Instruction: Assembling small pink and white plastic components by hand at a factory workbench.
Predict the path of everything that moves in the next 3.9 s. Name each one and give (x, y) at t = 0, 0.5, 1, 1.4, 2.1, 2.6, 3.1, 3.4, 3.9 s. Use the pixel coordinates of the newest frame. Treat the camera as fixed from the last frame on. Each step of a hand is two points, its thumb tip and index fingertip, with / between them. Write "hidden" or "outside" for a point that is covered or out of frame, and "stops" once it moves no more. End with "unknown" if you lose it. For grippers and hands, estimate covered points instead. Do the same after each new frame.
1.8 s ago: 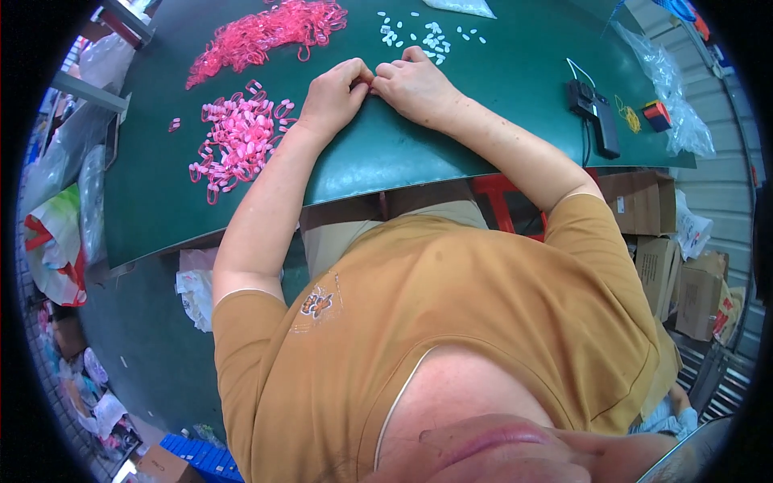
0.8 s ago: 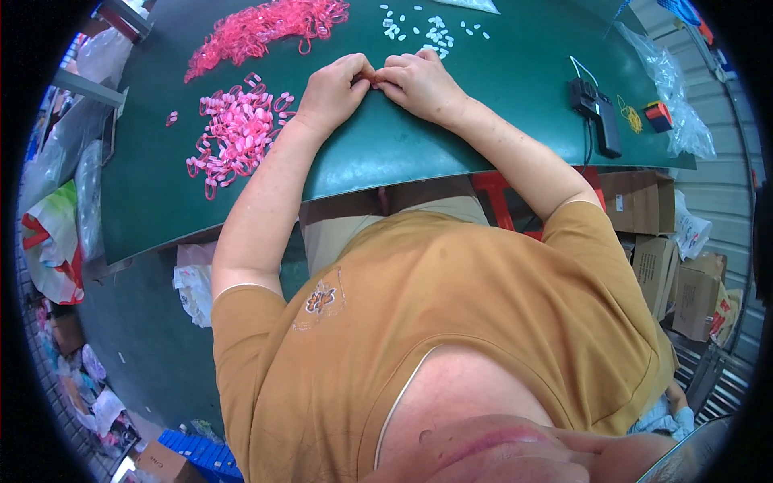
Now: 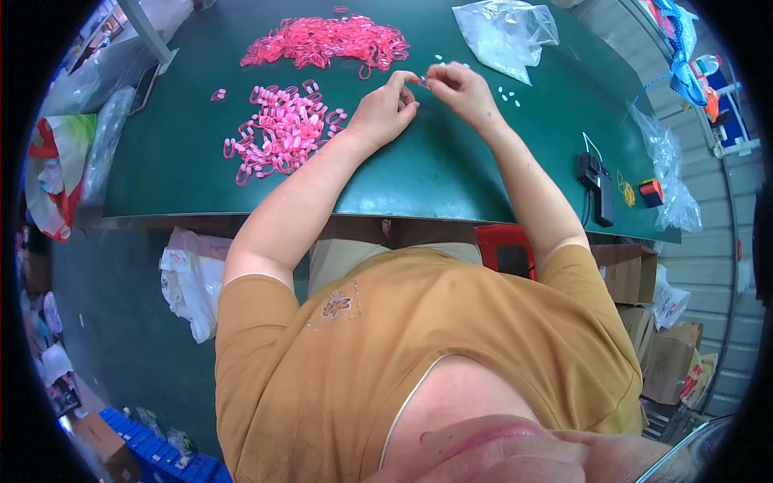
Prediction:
pink elastic loop: (365, 70) (367, 72) (420, 101) (415, 115) (417, 120) stops
small white oval plastic piece: hidden hidden hidden hidden (464, 106) (424, 114) (423, 116) (422, 117) hidden
left hand: (416, 105)/(415, 85) (418, 112)/(416, 105) (417, 103)/(419, 96) (415, 110)/(420, 104) (414, 114)/(418, 107) unknown
right hand: (427, 85)/(426, 78) (372, 75)/(365, 70) (425, 104)/(423, 99) (492, 107)/(489, 102) (466, 110)/(469, 105) (430, 113)/(428, 108) (424, 122)/(419, 115) (429, 116)/(425, 112) (424, 124)/(419, 118)

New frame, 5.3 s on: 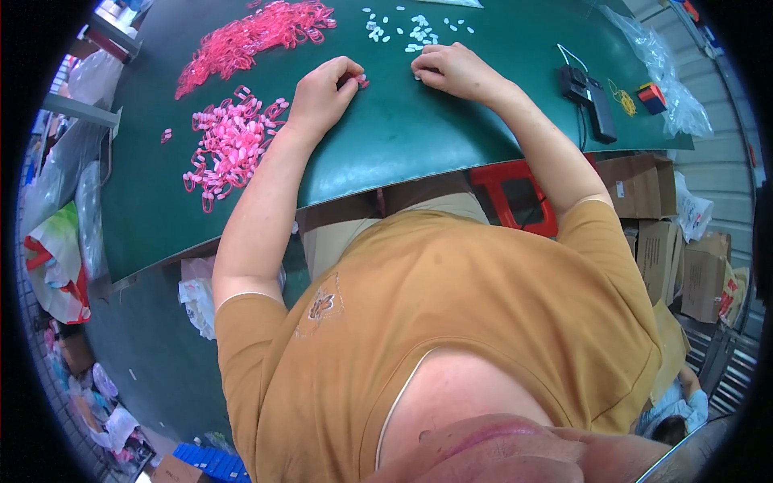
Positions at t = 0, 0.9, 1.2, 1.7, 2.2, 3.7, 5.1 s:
pink elastic loop: (361, 82) (364, 82) (363, 84) (363, 82) (362, 83) (259, 67) (259, 67)
pink elastic loop: hidden hidden hidden hidden hidden (349, 7) (365, 86)
small white oval plastic piece: (417, 77) (364, 77) hidden hidden hidden hidden hidden
right hand: (420, 73)/(418, 73) (372, 74)/(367, 72) (369, 82)/(364, 79) (378, 81)/(371, 72) (371, 84)/(364, 79) (350, 12)/(353, 12) (414, 82)/(411, 77)

